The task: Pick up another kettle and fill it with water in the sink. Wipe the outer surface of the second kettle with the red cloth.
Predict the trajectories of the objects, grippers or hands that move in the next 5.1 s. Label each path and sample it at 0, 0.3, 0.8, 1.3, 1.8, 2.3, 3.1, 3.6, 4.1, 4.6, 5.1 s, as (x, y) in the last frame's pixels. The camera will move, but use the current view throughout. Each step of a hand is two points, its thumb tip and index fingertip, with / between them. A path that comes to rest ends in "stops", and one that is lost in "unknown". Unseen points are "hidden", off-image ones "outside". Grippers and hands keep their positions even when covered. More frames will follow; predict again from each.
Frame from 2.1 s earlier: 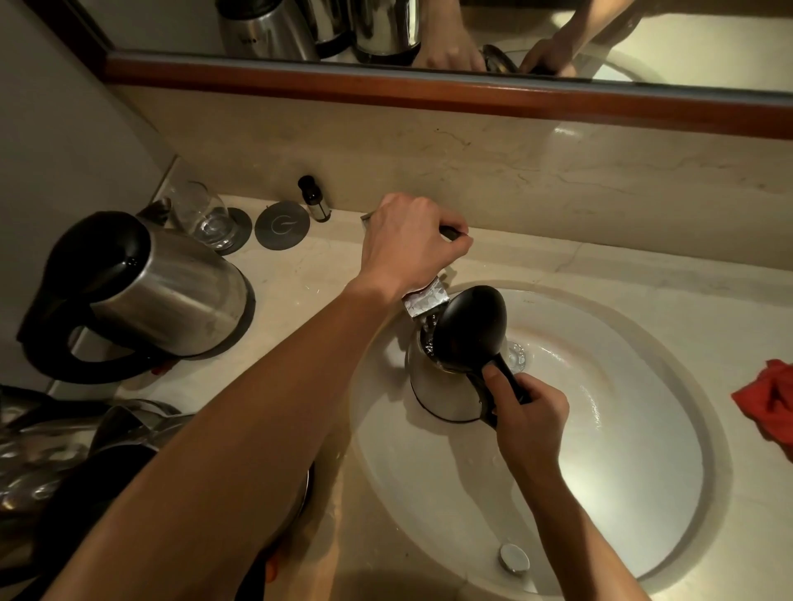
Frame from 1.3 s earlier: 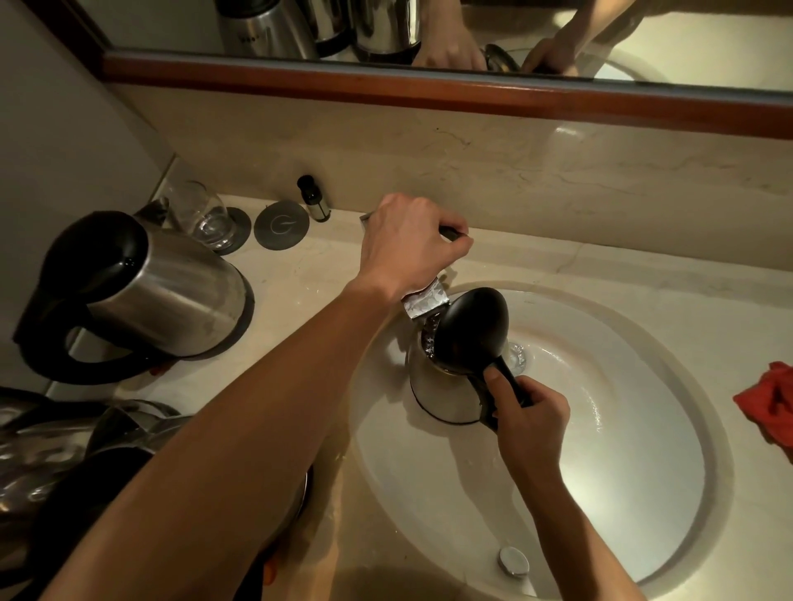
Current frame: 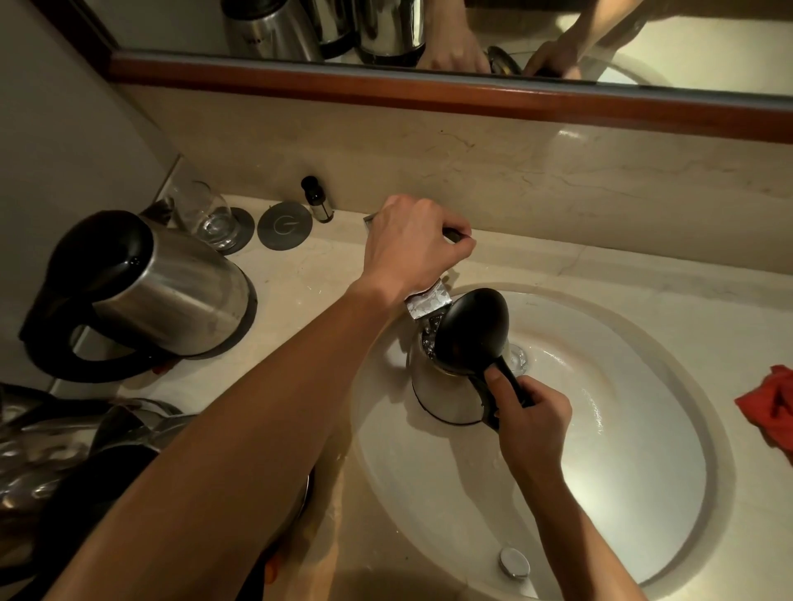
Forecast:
brushed steel kettle with black lid: (461, 362) (460, 360) (457, 365) (457, 371) (508, 391) (782, 530) outside outside outside outside outside
red cloth: (771, 408) (771, 408) (771, 408) (771, 408) (771, 408) (771, 408) (771, 408) (771, 408) (771, 408) (784, 413) outside
chrome faucet lever: (450, 233) (451, 233) (455, 234) (455, 236) (430, 232) stops
left hand: (470, 227)/(467, 228) (470, 227)/(466, 230) (467, 225)/(466, 228) (464, 229)/(461, 239) (520, 249)/(514, 259) outside unknown
right hand: (490, 371)/(496, 402) (490, 373)/(498, 410) (500, 373)/(517, 419) (499, 381)/(518, 424) (568, 414)/(582, 463) outside unknown

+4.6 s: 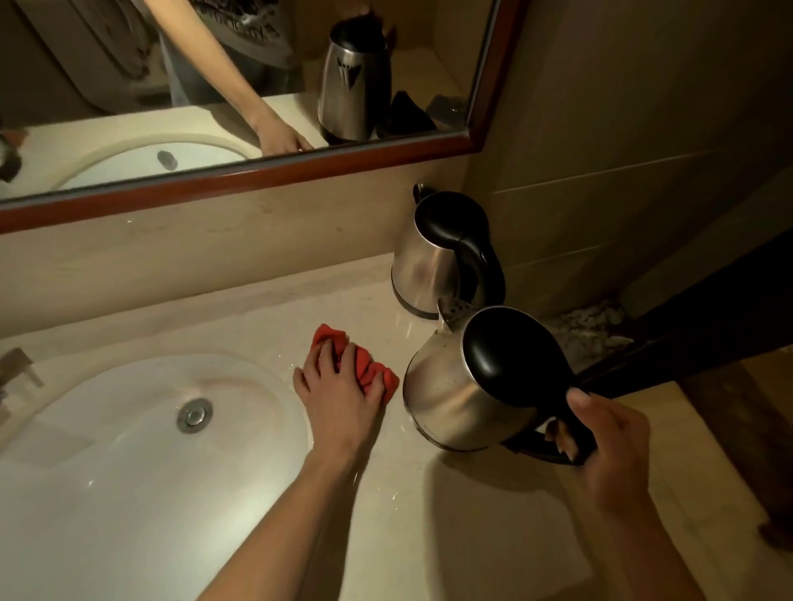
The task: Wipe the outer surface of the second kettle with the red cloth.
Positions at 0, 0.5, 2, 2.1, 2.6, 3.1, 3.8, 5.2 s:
brushed steel kettle with black lid: (486, 382) (484, 396) (465, 367) (477, 370) (432, 381) (458, 362) (448, 375) (363, 280)
red cloth: (354, 364) (360, 356) (459, 473) (446, 439) (468, 456) (385, 431) (382, 426) (320, 316)
left hand: (374, 370)/(357, 349) (335, 331)/(348, 329) (480, 536)/(458, 496) (450, 502)/(426, 450) (502, 530)/(500, 507) (377, 460)/(355, 443) (394, 466)/(348, 412) (294, 291)/(295, 285)
right hand: (567, 385)/(579, 451) (583, 422)/(597, 487) (582, 437)/(580, 506) (595, 435)/(577, 502) (627, 438)/(558, 514) (538, 408)/(567, 479) (487, 421)/(537, 501) (354, 264)/(358, 300)

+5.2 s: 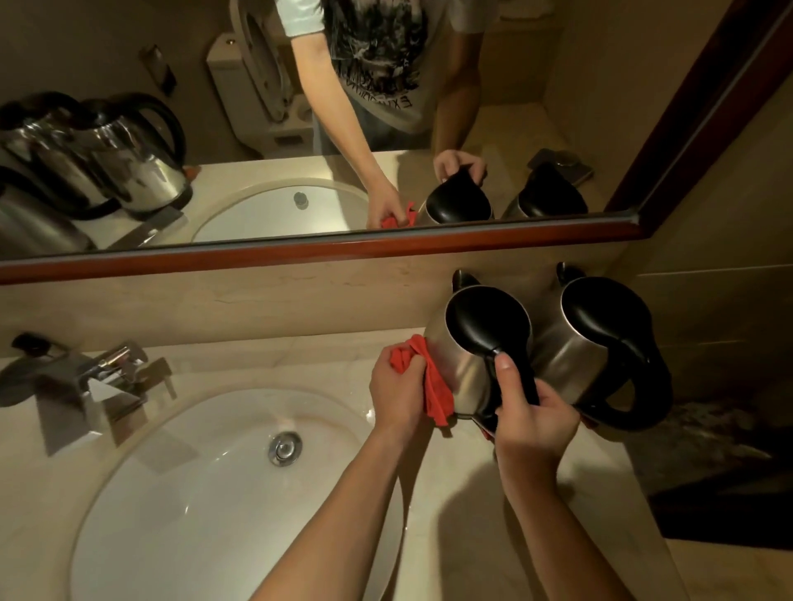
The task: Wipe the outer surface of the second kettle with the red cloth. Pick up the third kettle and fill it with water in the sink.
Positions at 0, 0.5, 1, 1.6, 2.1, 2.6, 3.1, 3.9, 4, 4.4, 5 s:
brushed steel kettle with black lid: (478, 349) (469, 348) (463, 355) stops
red cloth: (424, 375) (450, 435) (477, 481) (472, 494) stops
shiny steel kettle with orange switch: hidden hidden outside outside outside outside (115, 521) (263, 493) (261, 490) (245, 475) (240, 459)
left hand: (416, 356)/(417, 350) (447, 430)/(447, 415) (508, 494)/(488, 465) outside outside outside outside (175, 504)/(159, 494) (178, 498)/(168, 482) (147, 471)/(140, 435) (99, 393)/(120, 357)
right hand: (502, 353)/(492, 386) (495, 358)/(492, 399) (483, 452)/(532, 413) (145, 584)/(257, 464) outside outside outside (192, 537)/outside (194, 528)/(191, 589) (181, 485)/(182, 535) (172, 463)/(174, 496)

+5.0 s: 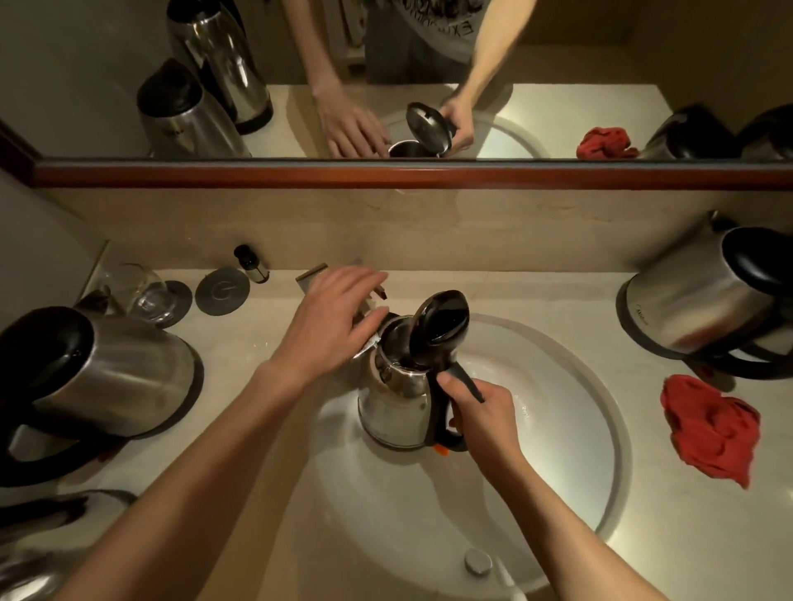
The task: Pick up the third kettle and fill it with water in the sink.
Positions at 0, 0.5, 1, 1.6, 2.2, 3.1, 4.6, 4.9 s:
left hand: (386, 304)/(382, 273) (389, 291)/(389, 280) (393, 281)/(391, 274) (396, 276)/(391, 271) stops
right hand: (441, 377)/(456, 406) (423, 377)/(444, 409) (424, 390)/(448, 422) (422, 392)/(450, 427) (418, 391)/(441, 425) stops

